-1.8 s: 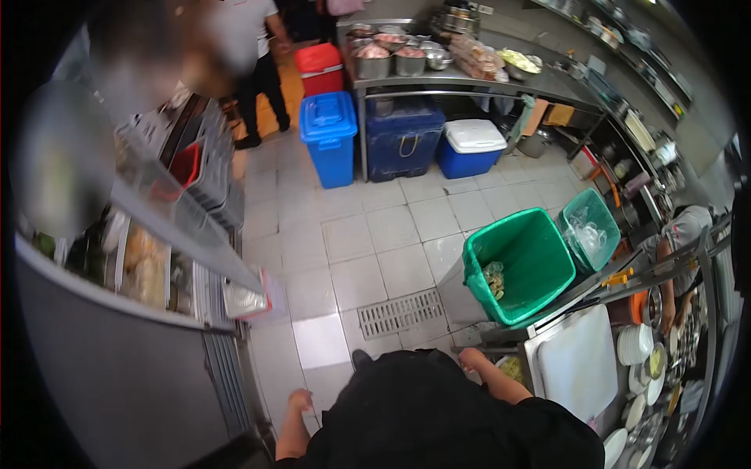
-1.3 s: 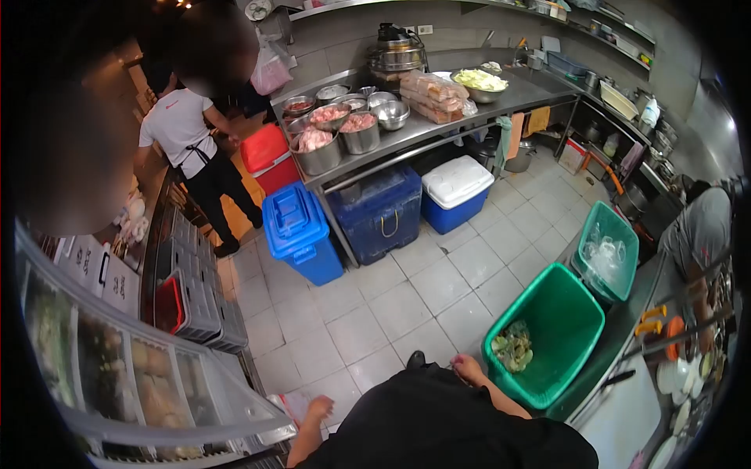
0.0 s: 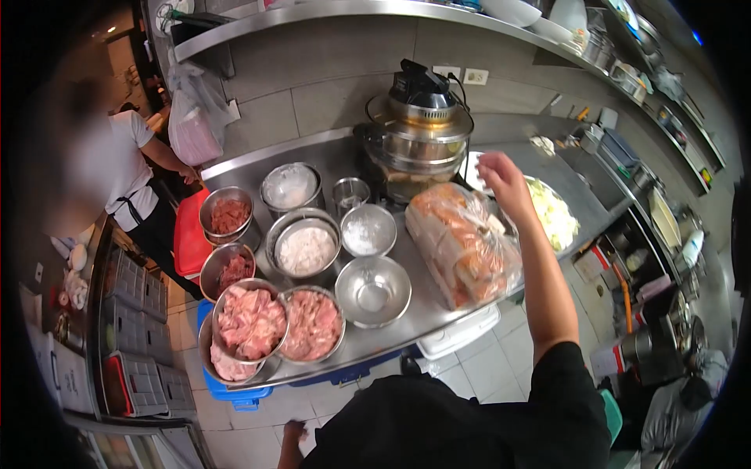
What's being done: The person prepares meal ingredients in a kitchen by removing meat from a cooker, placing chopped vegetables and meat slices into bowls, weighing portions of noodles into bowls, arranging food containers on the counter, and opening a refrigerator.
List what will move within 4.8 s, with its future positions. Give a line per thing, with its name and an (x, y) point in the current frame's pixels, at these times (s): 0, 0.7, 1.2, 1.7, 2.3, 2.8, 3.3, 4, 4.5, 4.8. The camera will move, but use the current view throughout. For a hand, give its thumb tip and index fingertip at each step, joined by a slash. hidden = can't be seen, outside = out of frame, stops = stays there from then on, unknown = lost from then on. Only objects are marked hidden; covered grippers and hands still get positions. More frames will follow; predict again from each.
cooker lid with black top and handle: (420, 103) (434, 87) (521, 125) (559, 175) (564, 190) (566, 178) (469, 103) (417, 106) stops
block of roast pork belly: hidden hidden (453, 127) (453, 127) (451, 142) (446, 119) (370, 94) (270, 394) (288, 389) (294, 411)
left hand: (312, 422)/(309, 425) (203, 400)/(208, 399) (388, 114)/(385, 113) (450, 123)/(445, 122) (455, 145)/(450, 138) (451, 121)/(442, 110) (358, 80)/(353, 85) (244, 393)/(245, 380) (262, 395)/(258, 372) (270, 417)/(265, 399)
right hand: (481, 166)/(478, 157) (463, 44)/(463, 45) (563, 86)/(561, 84) (605, 141)/(607, 141) (613, 162)/(610, 156) (614, 152)/(611, 148) (495, 59)/(493, 57) (431, 59)/(433, 59) (431, 57)/(435, 57) (447, 75)/(449, 77)

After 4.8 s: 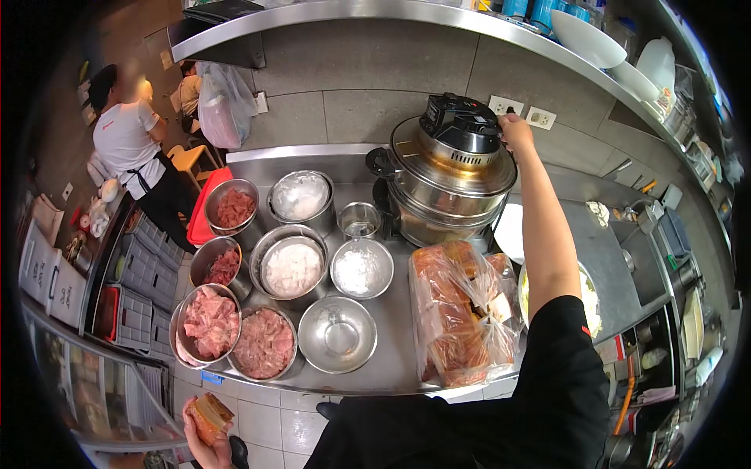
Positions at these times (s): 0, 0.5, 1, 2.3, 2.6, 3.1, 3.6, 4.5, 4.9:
block of roast pork belly: (210, 417) (233, 449) (236, 465) outside (209, 458) (202, 373) (211, 267) (321, 218) (302, 204)
left hand: (184, 414)/(191, 398) (207, 450)/(212, 435) (213, 468)/(217, 455) outside (196, 462)/(197, 441) (185, 374)/(192, 348) (186, 252)/(211, 242) (303, 196)/(320, 201) (280, 189)/(300, 191)
right hand: (497, 111)/(501, 114) (497, 99)/(498, 95) (503, 97)/(504, 86) outside (229, 423)/(215, 405) (330, 230)/(333, 217) (350, 206)/(357, 202) (377, 189)/(373, 191) (368, 196)/(371, 195)

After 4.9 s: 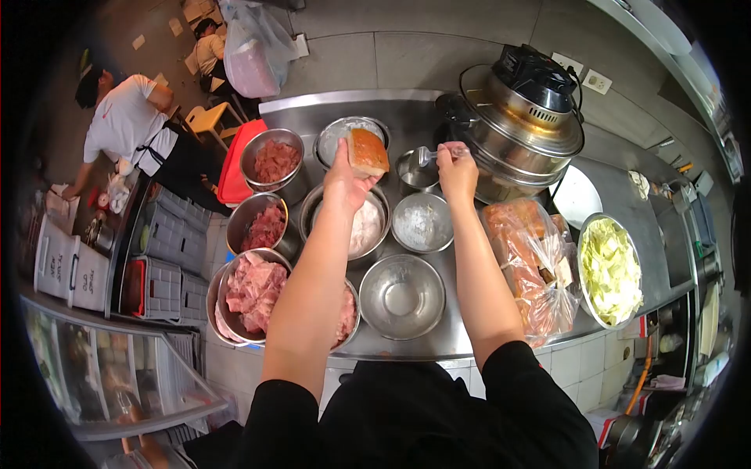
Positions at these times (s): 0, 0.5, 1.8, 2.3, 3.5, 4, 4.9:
block of roast pork belly: (367, 152) (244, 254) outside outside outside hidden hidden
steel mixing bowl: (401, 297) (401, 297) (331, 376) outside outside hidden hidden
left hand: (339, 136)/(361, 137) (203, 247)/(230, 221) outside outside outside unknown
right hand: (442, 145)/(444, 144) (416, 236)/(423, 221) (370, 339)/(375, 337) outside outside unknown

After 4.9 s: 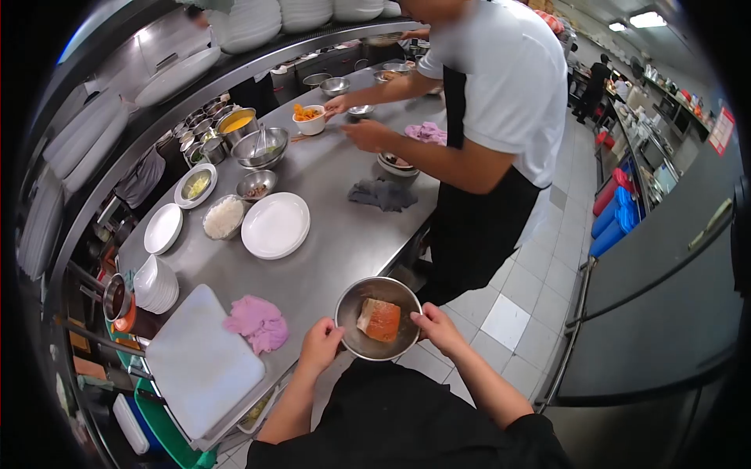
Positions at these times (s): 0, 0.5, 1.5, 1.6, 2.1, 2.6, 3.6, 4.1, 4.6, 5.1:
block of roast pork belly: (379, 320) (360, 246) (414, 114) (411, 110) (395, 91) stops
steel mixing bowl: (378, 318) (358, 241) (411, 109) (408, 106) (394, 87) stops
gray cloth: (383, 195) (383, 195) (383, 195) (383, 195) (375, 192) (356, 194) stops
steel mixing bowl: hidden hidden (496, 85) (496, 85) (496, 85) (496, 85) (499, 81) (454, 73) (431, 114) (433, 113)
left hand: (340, 325)/(333, 332) (307, 237)/(315, 241) (365, 195)/(352, 191) (390, 178)/(372, 169) (380, 184)/(369, 173) (361, 185)/(345, 178) (422, 106)/(419, 104) (449, 68)/(445, 70) (422, 104)/(416, 107) (424, 76)/(420, 81)
right hand: (413, 312)/(417, 317) (387, 233)/(390, 235) (423, 101)/(419, 105) (420, 98)/(416, 102) (432, 112)/(429, 114) (498, 91)/(498, 89) (512, 75)/(512, 73) (470, 67)/(467, 63) (458, 63)/(456, 60) (453, 70)/(449, 69)

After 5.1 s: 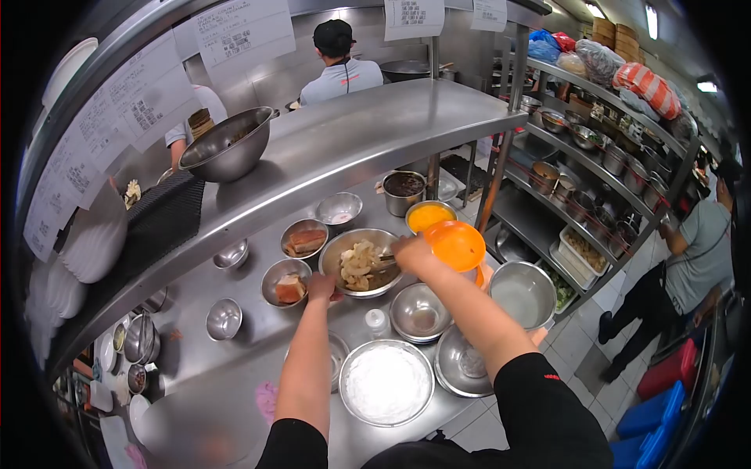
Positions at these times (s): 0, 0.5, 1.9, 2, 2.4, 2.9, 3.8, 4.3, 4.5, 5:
steel mixing bowl: (329, 361) (329, 361) (329, 361) (329, 361) (329, 361) (329, 361) (193, 451) (166, 408) (162, 403) (162, 403)
large steel mixing bowl: (361, 263) (319, 257) (280, 327) (274, 318) (315, 256) (359, 266) stops
metal tongs: (385, 260) (350, 259) (336, 335) (345, 338) (377, 246) (365, 271) (372, 261) stops
pale chopped food pieces: (358, 265) (320, 258) (317, 366) (317, 366) (317, 366) (317, 366) (190, 459) (166, 410) (162, 403) (162, 403)
left hand: (334, 270)/(331, 275) (285, 277)/(285, 274) (245, 353)/(237, 348) (238, 345)/(231, 340) (281, 278)/(281, 277) (282, 329)/(277, 328) (167, 461)/(169, 456) (155, 423)/(159, 423) (164, 428)/(171, 430) (195, 435)/(200, 430)
right hand: (401, 256)/(399, 249) (359, 269)/(362, 251) (329, 361)/(335, 344) (337, 360)/(341, 341) (372, 277)/(386, 255) (359, 287)/(365, 261) (192, 455)/(183, 438) (243, 446)/(245, 441) (230, 428)/(231, 423) (213, 406)/(208, 400)

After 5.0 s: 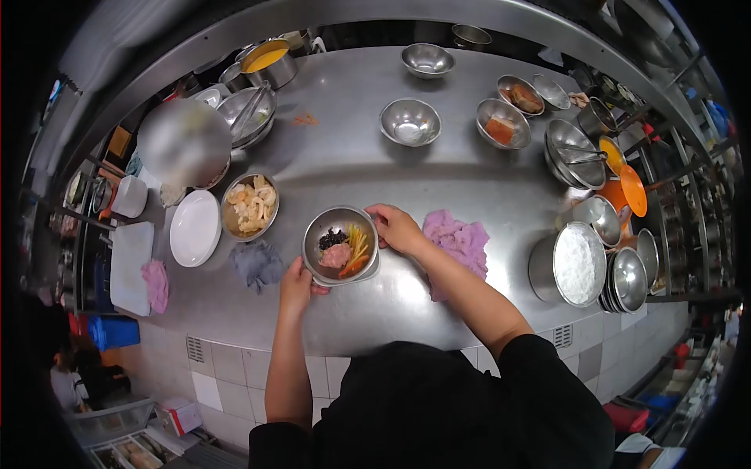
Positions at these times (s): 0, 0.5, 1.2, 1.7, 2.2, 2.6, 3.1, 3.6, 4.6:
steel mixing bowl: (427, 60) (427, 60) (427, 60) (432, 77) (468, 101) (437, 281) (427, 271) (438, 400) (420, 336)
left hand: (310, 261)/(317, 255) (275, 265)/(272, 252) (362, 283)/(357, 271) (371, 320)/(369, 309) (362, 319)/(362, 309) (403, 294)/(407, 280) (430, 286)/(418, 270) (436, 419)/(425, 407) (413, 345)/(408, 342)
right hand: (374, 223)/(365, 213) (425, 89)/(428, 78) (449, 108)/(455, 100) (437, 101)/(438, 93) (461, 136)/(466, 134) (462, 323)/(464, 313) (521, 358)/(518, 346) (509, 373)/(500, 368) (461, 322)/(461, 313)

